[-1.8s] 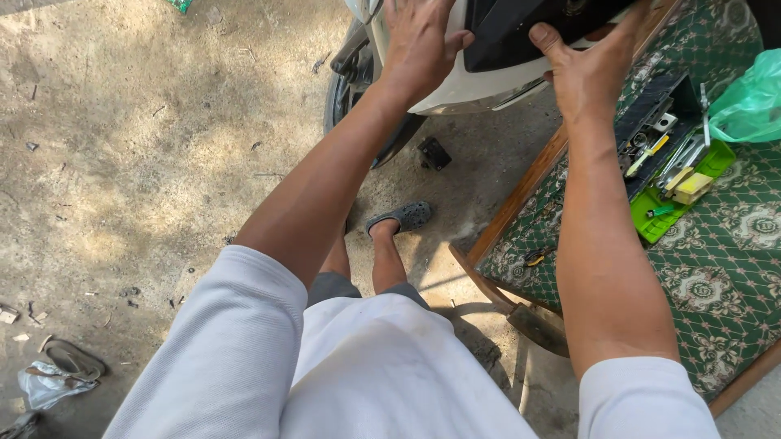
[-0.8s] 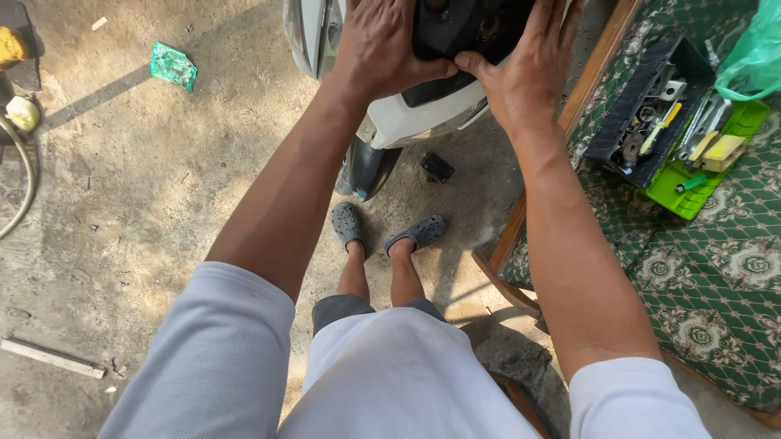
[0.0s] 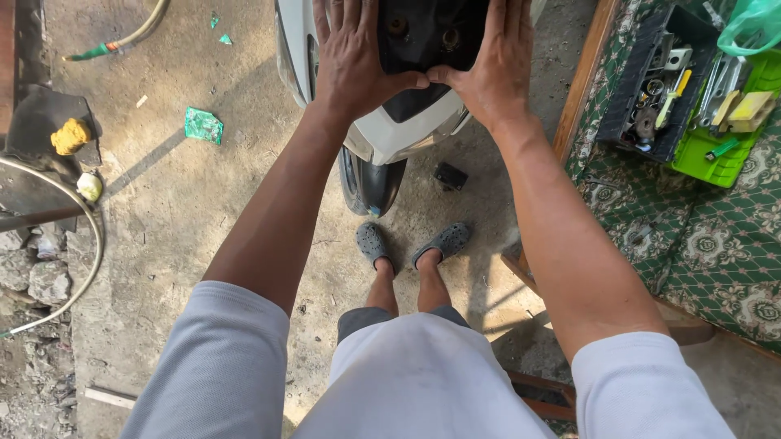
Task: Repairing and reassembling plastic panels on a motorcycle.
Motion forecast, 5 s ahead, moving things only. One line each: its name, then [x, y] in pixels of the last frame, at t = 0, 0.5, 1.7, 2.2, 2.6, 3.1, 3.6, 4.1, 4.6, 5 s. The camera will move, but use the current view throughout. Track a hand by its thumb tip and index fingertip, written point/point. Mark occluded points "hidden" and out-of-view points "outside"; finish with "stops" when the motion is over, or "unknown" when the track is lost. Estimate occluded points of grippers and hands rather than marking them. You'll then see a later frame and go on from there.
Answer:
black plastic scooter front panel: [430, 30] [436, 14] [433, 9] [430, 6] [418, 0] outside outside [415, 6] stops
left hand: [425, 87]/outside [444, 54]/outside [426, 82]/outside [417, 82]/outside [416, 81]/outside [414, 82]/outside [413, 96]/outside [490, 224]/[478, 179] [461, 270]/[454, 235] [387, 286]/[373, 253]
right hand: [436, 79]/outside [434, 74]/outside [406, 107]/[486, 19] [417, 104]/[489, 9] [403, 105]/[484, 14] [408, 101]/[488, 15] [452, 108]/[518, 65] [594, 186]/[628, 175] [626, 278]/[637, 262] [556, 252]/[558, 233]

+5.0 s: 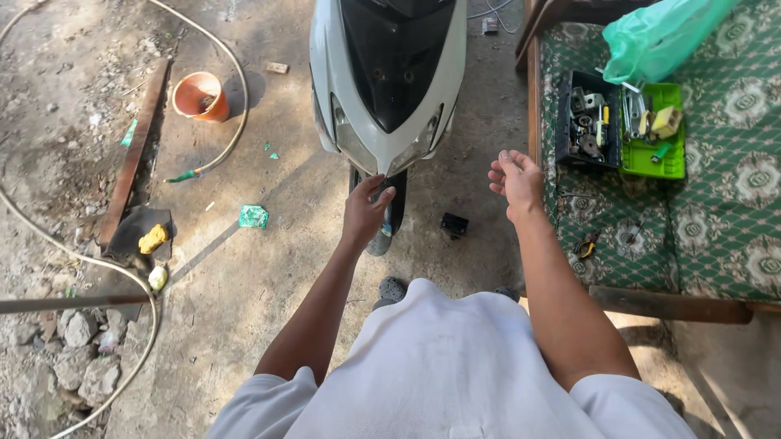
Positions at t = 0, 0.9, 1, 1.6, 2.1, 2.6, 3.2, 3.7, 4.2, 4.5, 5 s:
black plastic scooter front panel: [394, 59] [394, 59] [394, 59] [394, 59] [394, 59] [397, 62] [435, 107] [555, 127] [432, 99] [402, 60] [393, 56]
left hand: [394, 190]/[383, 176] [596, 207]/[579, 190] [594, 206]/[576, 189] [480, 150]/[460, 141] [392, 107]/[364, 111] [388, 95]/[376, 107] [343, 111]/[361, 126] [386, 112]/[366, 77] [386, 84]/[381, 82] [369, 77]/[349, 47] [357, 73]/[342, 35]
right hand: [505, 154]/[509, 153] [658, 191]/[645, 191] [665, 192]/[652, 192] [647, 159]/[636, 160] [501, 102]/[496, 107] [433, 65]/[432, 75] [479, 103]/[469, 100] [590, 145]/[576, 141] [474, 90]/[474, 92] [424, 57]/[438, 60] [400, 75]/[439, 58]

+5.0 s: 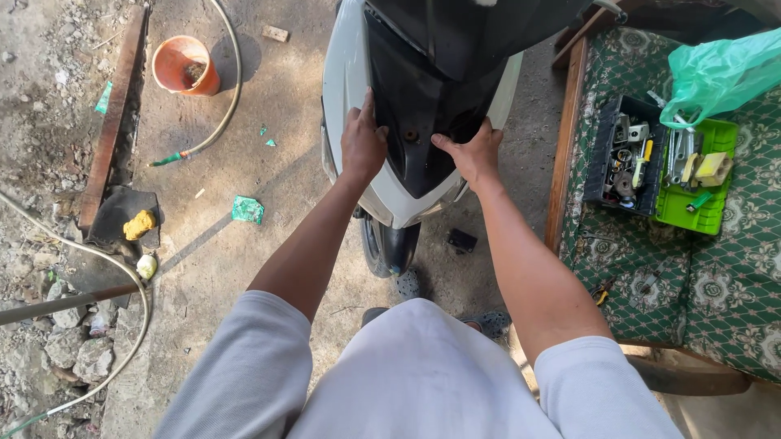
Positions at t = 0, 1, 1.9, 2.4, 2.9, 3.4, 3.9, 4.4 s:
left hand: [381, 131]/[366, 86] [382, 123]/[366, 75] [387, 133]/[368, 78] [387, 132]/[370, 80] [384, 135]/[368, 82] [423, 154]/[371, 86] [421, 150]/[372, 90] [421, 148]/[369, 86]
right hand: [434, 141]/[482, 117] [437, 133]/[492, 96] stops

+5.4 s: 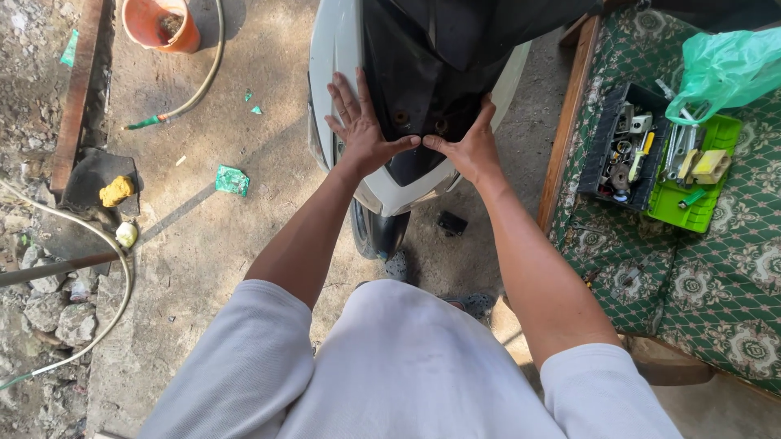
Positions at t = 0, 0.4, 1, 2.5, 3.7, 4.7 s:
left hand: [421, 145]/[359, 74] [420, 147]/[360, 76] [420, 148]/[357, 83] [429, 139]/[362, 78] [434, 147]/[367, 83] [430, 149]/[372, 88]
right hand: [423, 139]/[477, 95] [423, 141]/[481, 93] [422, 148]/[485, 99] [433, 127]/[488, 90] stops

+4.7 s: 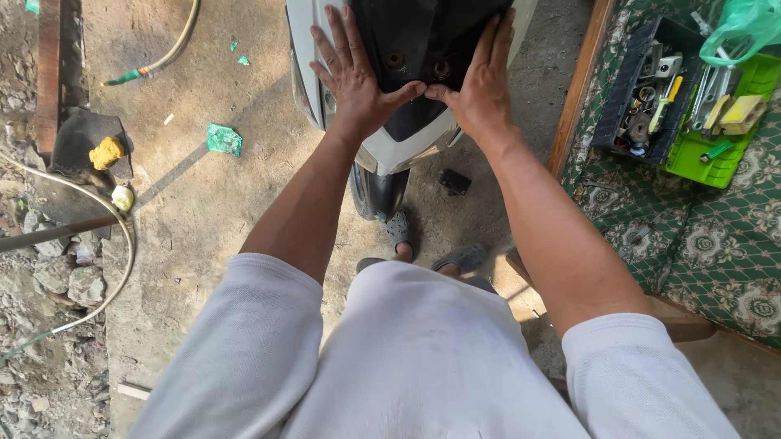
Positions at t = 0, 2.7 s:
black plastic scooter front panel: [421, 46] [413, 66]
right hand: [426, 92]/[490, 16] [427, 86]/[463, 16]

